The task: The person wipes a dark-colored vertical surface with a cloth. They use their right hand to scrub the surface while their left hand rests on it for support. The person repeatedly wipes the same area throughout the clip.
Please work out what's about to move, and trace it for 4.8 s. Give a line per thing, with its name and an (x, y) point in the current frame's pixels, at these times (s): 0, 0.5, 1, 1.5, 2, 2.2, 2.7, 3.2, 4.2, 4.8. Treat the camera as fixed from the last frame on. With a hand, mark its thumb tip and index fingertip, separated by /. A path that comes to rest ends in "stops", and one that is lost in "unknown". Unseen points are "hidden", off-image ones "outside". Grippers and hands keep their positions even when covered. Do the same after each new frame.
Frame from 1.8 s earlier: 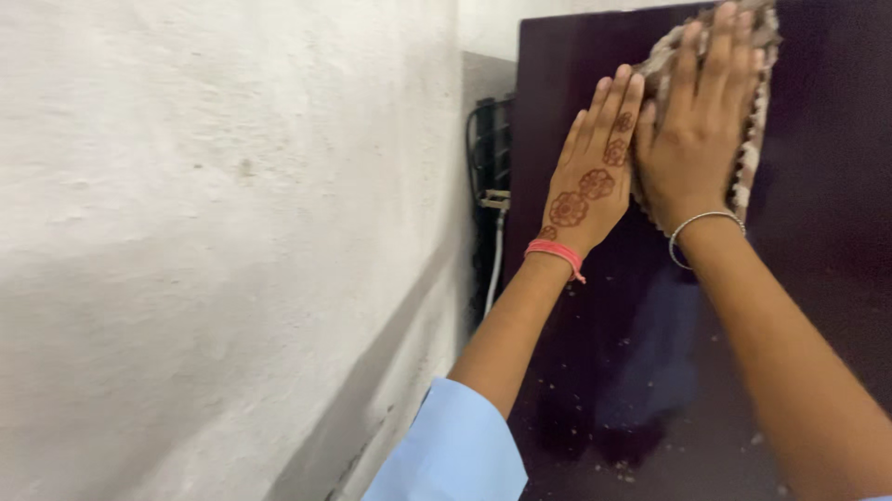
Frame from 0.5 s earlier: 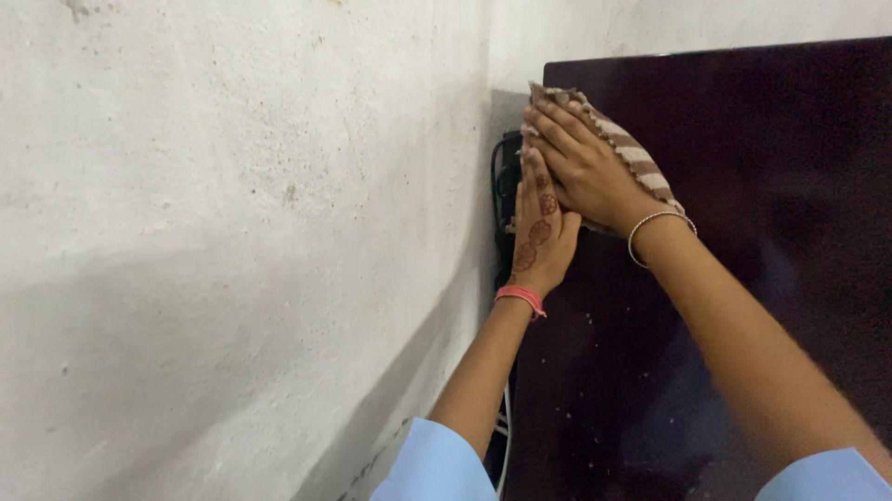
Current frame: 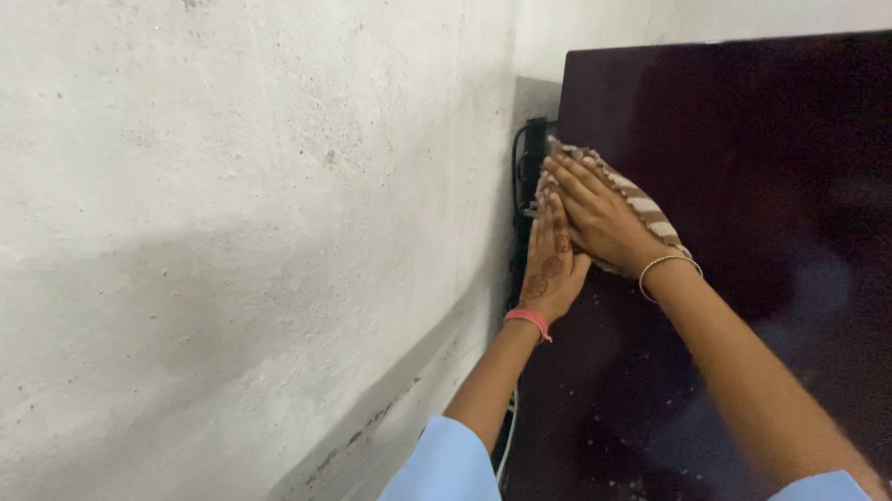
brown and white striped cloth: (606, 206) (803, 155) outside outside (732, 237) (644, 251) (619, 307) (864, 328) (891, 424) outside
left hand: (584, 252)/(551, 194) (745, 204)/(750, 112) outside outside (698, 281)/(699, 208) (623, 289)/(603, 228) (605, 345)/(573, 289) (817, 375)/(832, 297) (741, 374)/(740, 319) (738, 369)/(743, 316)
right hand: (562, 215)/(548, 174) (743, 153)/(760, 83) outside outside (679, 234)/(707, 179) (599, 253)/(608, 204) (578, 312)/(569, 264) (790, 321)/(836, 262) (813, 404)/(852, 347) (851, 376)/(882, 319)

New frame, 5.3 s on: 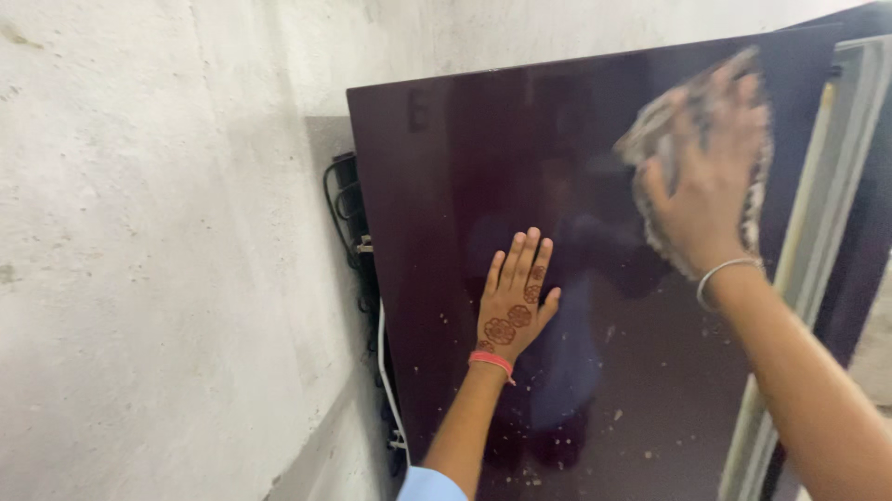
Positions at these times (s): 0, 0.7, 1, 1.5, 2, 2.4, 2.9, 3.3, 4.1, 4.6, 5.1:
brown and white striped cloth: (701, 160) (751, 163) (743, 120) (502, 102) (397, 115) (402, 144) (459, 128) (579, 116) (790, 195) (678, 248) (495, 252)
left hand: (556, 287)/(547, 239) (563, 204)/(547, 152) (565, 192)/(548, 137) (468, 180)/(450, 133) (437, 224)/(392, 190) (413, 223)/(347, 188) (450, 182)/(407, 119) (563, 175)/(536, 99) (751, 246)/(757, 167) (634, 291)/(644, 232) (473, 310)/(453, 259)
right hand: (649, 167)/(671, 98) (705, 158)/(723, 87) (702, 88)/(734, 41) (457, 79)/(476, 37) (350, 110)/(333, 57) (353, 153)/(336, 118) (411, 140)/(397, 83) (533, 118)/(532, 55) (735, 182)/(787, 115) (625, 239)/(665, 180) (449, 267)/(447, 212)

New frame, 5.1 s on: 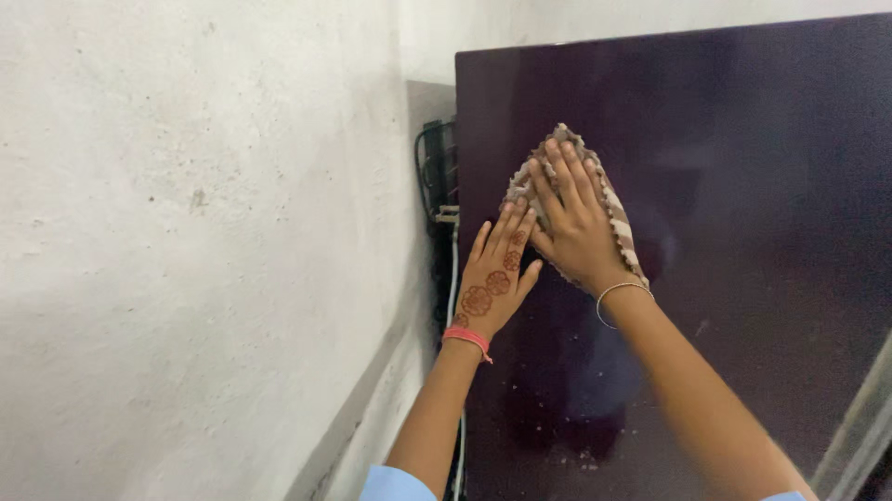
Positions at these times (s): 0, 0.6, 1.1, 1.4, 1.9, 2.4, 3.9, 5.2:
brown and white striped cloth: (574, 206) (524, 262) (648, 237) (768, 245) (883, 273) outside (787, 442) (597, 365)
left hand: (541, 261)/(530, 208) (509, 313)/(482, 270) (625, 290)/(601, 237) (728, 298)/(728, 236) (809, 311)/(846, 263) (793, 315)/(831, 268) (727, 453)/(755, 414) (554, 402)/(526, 330)
right hand: (525, 216)/(533, 160) (480, 281)/(464, 239) (602, 245)/(600, 196) (727, 237)/(742, 190) (858, 248)/outside outside (784, 408)/(834, 387) (558, 368)/(563, 331)

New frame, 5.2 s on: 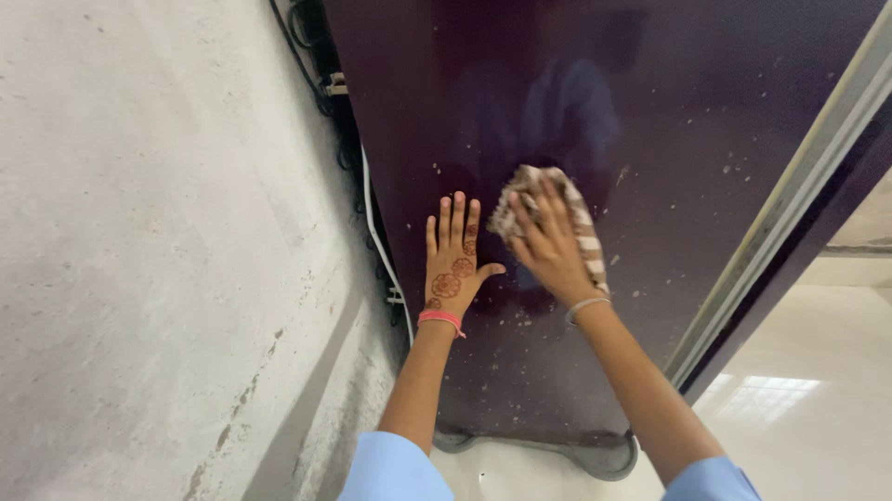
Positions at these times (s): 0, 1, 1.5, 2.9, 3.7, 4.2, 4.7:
brown and white striped cloth: (549, 227) (716, 160) (458, 170) (568, 264) (649, 259) (606, 209) (647, 179)
left hand: (507, 270)/(472, 202) (497, 270)/(467, 208) (427, 258)/(378, 224) (514, 298)/(485, 254) (517, 294)/(513, 229) (515, 295)/(514, 226) (512, 298)/(510, 233)
right hand: (510, 236)/(512, 196) (654, 163)/(695, 106) (426, 194)/(408, 155) (529, 267)/(541, 237) (609, 276)/(600, 242) (562, 214)/(574, 169) (599, 183)/(639, 128)

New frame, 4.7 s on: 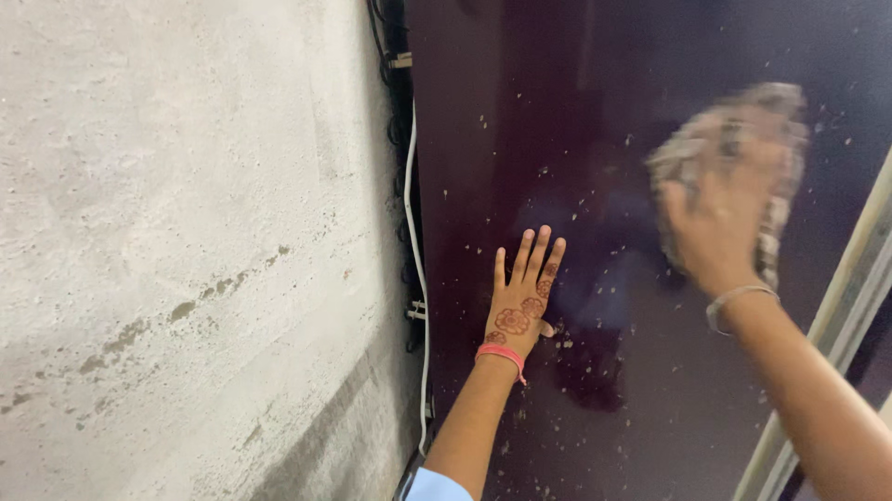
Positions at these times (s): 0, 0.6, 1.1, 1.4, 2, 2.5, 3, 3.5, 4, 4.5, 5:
brown and white striped cloth: (729, 181) (616, 235) (656, 205) (722, 204) (686, 121) (695, 185) (558, 144) (462, 225) (516, 282) (692, 298) (765, 302)
left hand: (554, 330)/(560, 239) (549, 341)/(555, 250) (552, 334)/(557, 243) (563, 283)/(556, 214) (558, 218)/(541, 160) (559, 220)/(545, 162) (515, 207)/(493, 163) (444, 274)/(423, 230) (482, 334)/(467, 287) (577, 367)/(562, 277) (582, 365)/(569, 276)
right hand: (669, 186)/(718, 123) (570, 248)/(570, 200) (611, 206)/(640, 152) (655, 206)/(691, 145) (627, 117)/(672, 51) (649, 195)/(661, 139) (518, 154)/(522, 96) (418, 244)/(405, 210) (478, 307)/(462, 264) (640, 302)/(658, 250) (710, 296)/(747, 245)

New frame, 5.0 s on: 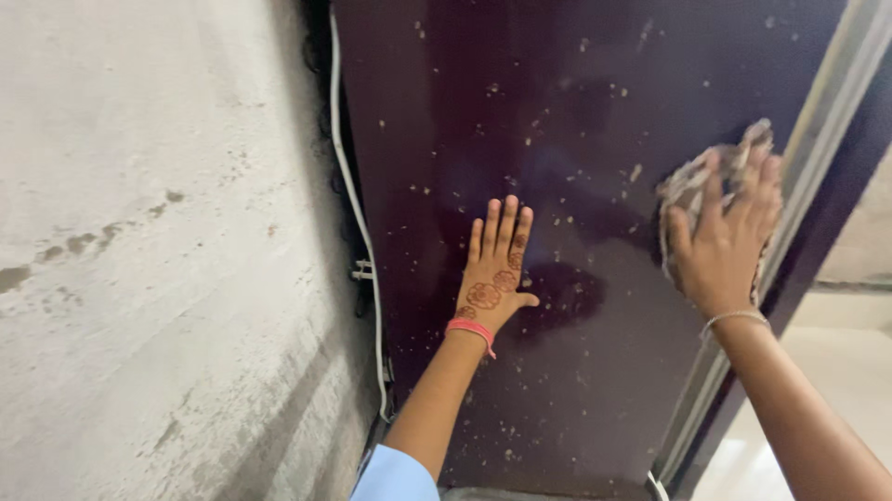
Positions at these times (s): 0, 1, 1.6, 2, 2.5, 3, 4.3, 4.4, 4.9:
brown and white striped cloth: (719, 212) (522, 219) (535, 252) (736, 260) (668, 274) (676, 362) (468, 297) (452, 326) (488, 316)
left hand: (544, 300)/(524, 207) (507, 321)/(458, 246) (509, 360)/(479, 283) (552, 358)/(569, 280) (555, 358)/(573, 281) (562, 363)/(577, 286) (447, 395)/(418, 345) (439, 410)/(402, 365) (450, 417)/(415, 377)
right hand: (667, 212)/(701, 155) (479, 227)/(484, 177) (496, 276)/(480, 243) (694, 252)/(728, 205) (631, 265)/(663, 227) (650, 342)/(696, 319) (430, 317)/(421, 278) (416, 350)/(410, 320) (452, 335)/(445, 296)

